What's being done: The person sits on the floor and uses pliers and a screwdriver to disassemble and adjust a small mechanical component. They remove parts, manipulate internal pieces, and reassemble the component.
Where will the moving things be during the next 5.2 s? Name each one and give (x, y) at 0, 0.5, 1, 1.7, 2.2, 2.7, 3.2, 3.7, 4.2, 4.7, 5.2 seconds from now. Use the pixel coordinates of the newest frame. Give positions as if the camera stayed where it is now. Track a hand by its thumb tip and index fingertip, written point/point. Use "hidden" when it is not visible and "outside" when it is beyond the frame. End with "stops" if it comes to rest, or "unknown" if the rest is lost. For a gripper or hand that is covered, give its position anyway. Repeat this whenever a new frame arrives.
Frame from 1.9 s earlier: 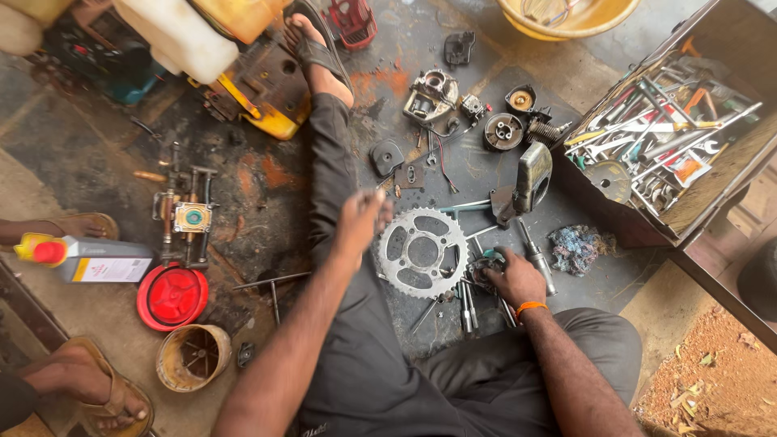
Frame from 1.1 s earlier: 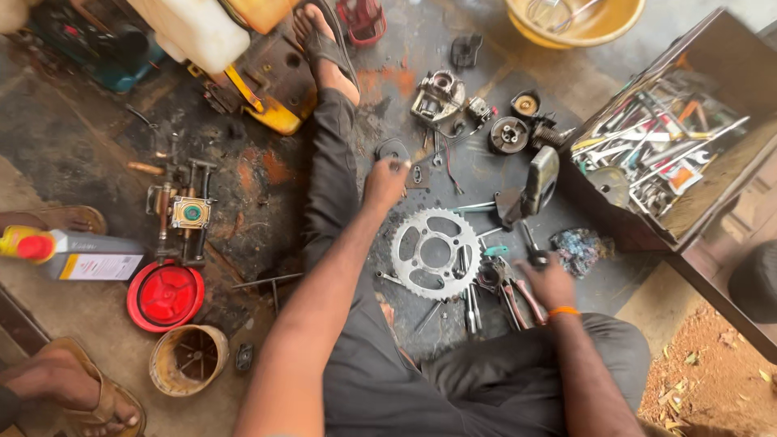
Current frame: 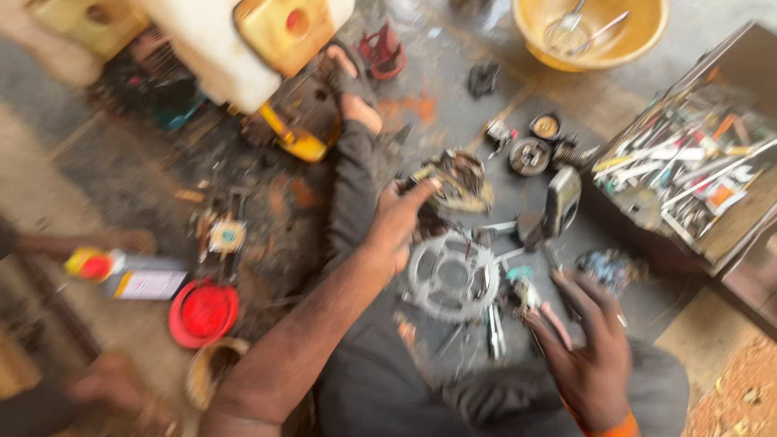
metal crankcase half with ignition coil and wires: (452, 185) (447, 330) (441, 326) (441, 318) (438, 316) (440, 320) (441, 319) stops
left hand: (432, 184)/(424, 184) (455, 313)/(449, 304) (494, 326)/(488, 295) (487, 324)/(485, 307) (518, 373)/(506, 338) (512, 368)/(514, 341) (506, 366)/(513, 326) (499, 374)/(518, 337) (507, 346)/(502, 329) (517, 341)/(507, 328) (507, 335)/(502, 339)
right hand: (529, 319)/(560, 282) (491, 381)/(489, 363) (542, 363)/(528, 342) (529, 341)/(521, 330) (532, 342)/(519, 336) (525, 345)/(518, 342) (526, 352)/(527, 338) (516, 364)/(526, 351) (516, 372)/(524, 355) (537, 353)/(521, 354) (517, 353)/(511, 355)

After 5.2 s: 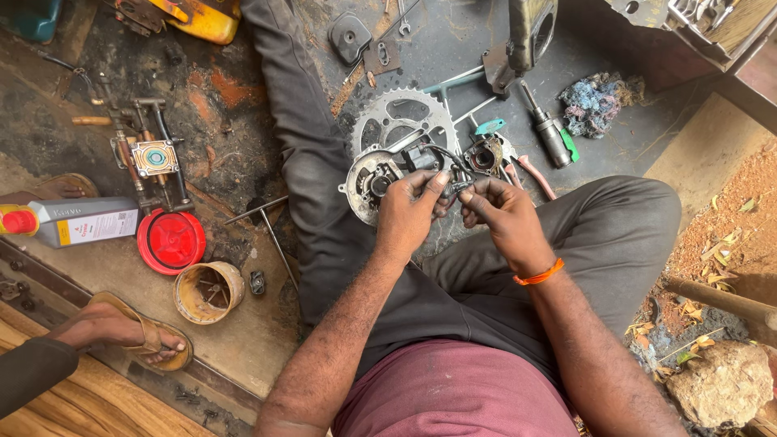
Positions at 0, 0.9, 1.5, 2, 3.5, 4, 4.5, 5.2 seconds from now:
metal crankcase half with ignition coil and wires: (395, 181) (396, 187) (391, 186) (393, 183) (402, 175) (415, 164) stops
left hand: (446, 176)/(448, 184) (461, 201)/(461, 184) (452, 192)/(453, 172) (450, 182)/(449, 178) (448, 173)/(451, 159) (441, 160)/(448, 148) (379, 182)/(373, 168) (429, 195)/(411, 149)
right hand: (466, 195)/(462, 199) (497, 168)/(498, 157) (474, 201)/(476, 193) (485, 203)/(487, 207) (474, 213)/(474, 204) (461, 197)/(457, 183) (475, 184)/(456, 191) (474, 182)/(460, 186)

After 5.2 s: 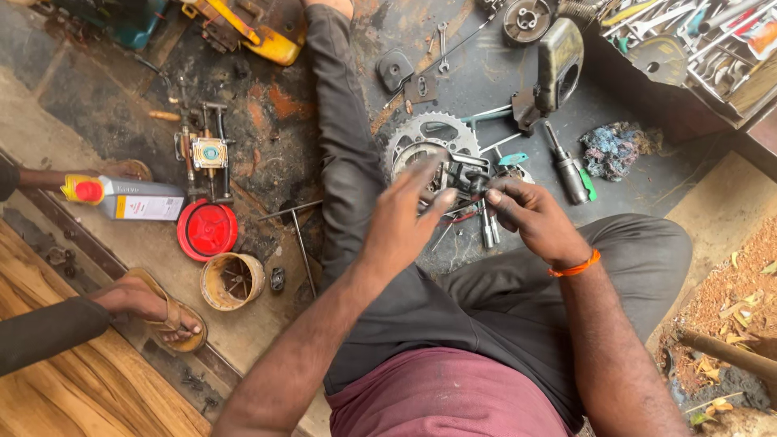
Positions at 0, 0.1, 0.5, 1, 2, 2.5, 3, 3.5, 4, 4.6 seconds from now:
metal crankcase half with ignition coil and wires: (439, 175) (435, 173) (430, 175) (429, 171) (422, 174) (424, 182) (412, 175) (425, 184) stops
left hand: (451, 194)/(440, 151) (462, 201)/(464, 179) (461, 212)/(466, 216) (458, 187)/(459, 186) (438, 161)/(440, 155) (367, 189)/(375, 194) (477, 125)/(478, 120) (453, 304)/(456, 300) (401, 257)/(393, 248) (450, 216)/(456, 222)
right hand: (491, 194)/(478, 198) (492, 196)/(478, 199) (489, 200)/(476, 206) (471, 221)/(472, 224) (454, 228)/(453, 223) (474, 205)/(466, 214) (449, 225)/(450, 216) (469, 205)/(469, 202) (478, 198)/(467, 203) (461, 218)/(458, 205)

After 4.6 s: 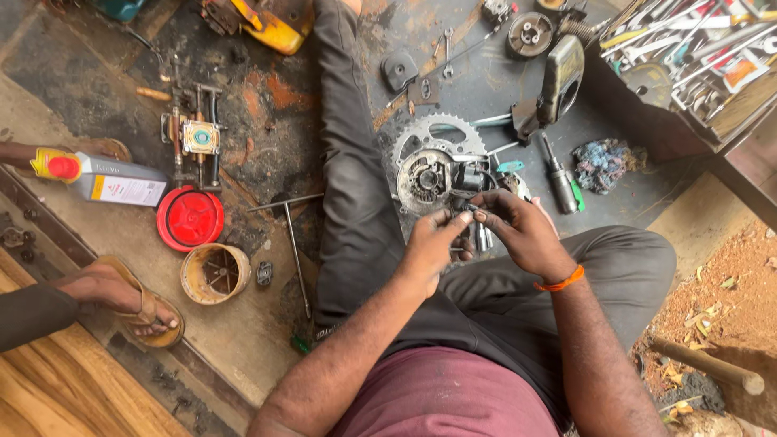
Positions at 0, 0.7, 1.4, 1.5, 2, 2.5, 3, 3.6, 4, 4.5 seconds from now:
strip of black insulating tape: hidden hidden hidden hidden hidden hidden hidden (506, 183) (461, 253) (489, 235)
left hand: (466, 216)/(471, 222) (453, 208)/(462, 201) (449, 221)/(441, 214) (450, 202)/(440, 197) (486, 174)/(479, 182) (497, 174)/(504, 141) (476, 188)/(474, 183) (467, 185)/(457, 191) (475, 187)/(459, 193) (476, 189)/(465, 188)
right hand: (478, 218)/(474, 204) (485, 224)/(475, 231) (489, 197)/(477, 210) (487, 211)/(476, 224) (485, 211)/(473, 215) (488, 192)/(485, 188) (487, 190)/(482, 191) (512, 187)/(509, 183) (465, 297)/(448, 273) (489, 253)/(488, 228)

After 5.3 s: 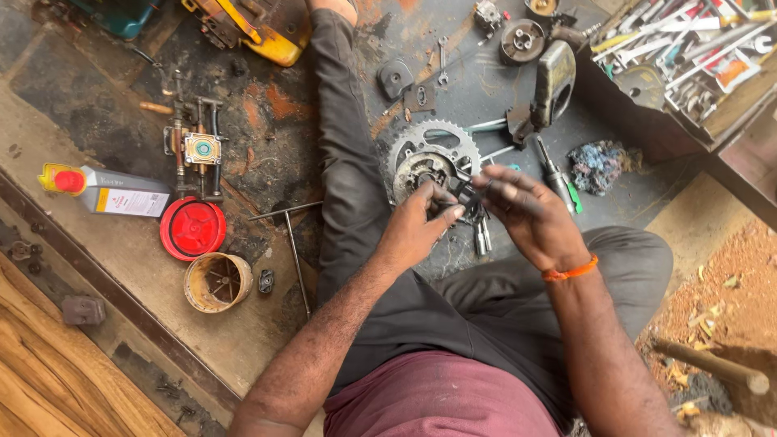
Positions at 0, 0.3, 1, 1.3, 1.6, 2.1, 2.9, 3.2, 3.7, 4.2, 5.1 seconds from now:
strip of black insulating tape: (476, 192) (472, 291) (462, 239) (496, 291) (515, 272) (520, 242) (448, 249) (458, 244) (484, 230) (497, 202) (475, 222)
left hand: (460, 212)/(450, 206) (453, 221)/(446, 215) (460, 217)/(453, 213) (462, 217)/(454, 210) (465, 233)/(471, 221) (458, 239)/(472, 233) (464, 210)/(458, 212) (472, 222)/(462, 217) (470, 245)/(470, 228) (451, 224)/(449, 214) (461, 229)/(463, 216)
right hand: (507, 191)/(495, 169) (573, 160)/(561, 147) (470, 239)/(480, 220) (507, 218)/(509, 212) (528, 201)/(531, 196) (533, 166)/(542, 165) (446, 255)/(435, 258) (439, 241)/(427, 239) (504, 235)/(511, 194) (567, 169)/(565, 153) (484, 229)/(486, 218)

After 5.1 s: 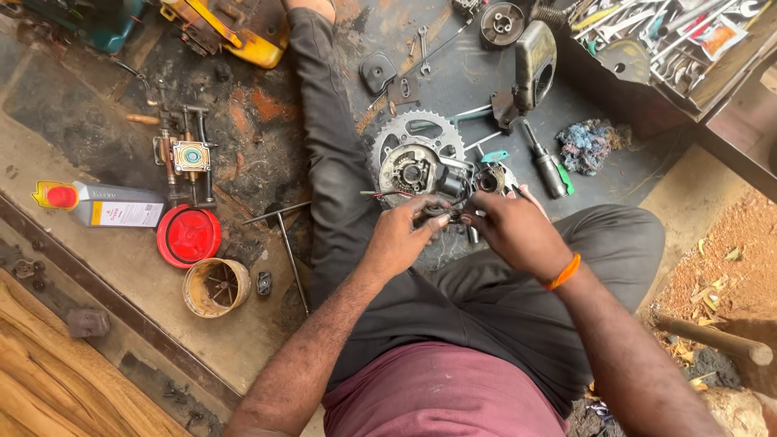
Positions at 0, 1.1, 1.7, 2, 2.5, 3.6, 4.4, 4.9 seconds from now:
metal crankcase half with ignition coil and wires: (422, 176) (430, 177) (424, 179) (429, 182) (426, 180) (422, 180) (427, 130) outside
strip of black insulating tape: (459, 212) (465, 208) (448, 215) (500, 210) hidden hidden hidden hidden
left hand: (446, 220)/(447, 207) (457, 212)/(457, 201) (445, 222)/(443, 191) (424, 197)/(428, 199) (431, 195)/(440, 195) (377, 188)/(366, 177) (341, 155)/(355, 149) (359, 153)/(370, 152)
right hand: (468, 218)/(470, 207) (504, 207)/(495, 186) (458, 224)/(450, 220) (507, 216)/(506, 201) unknown

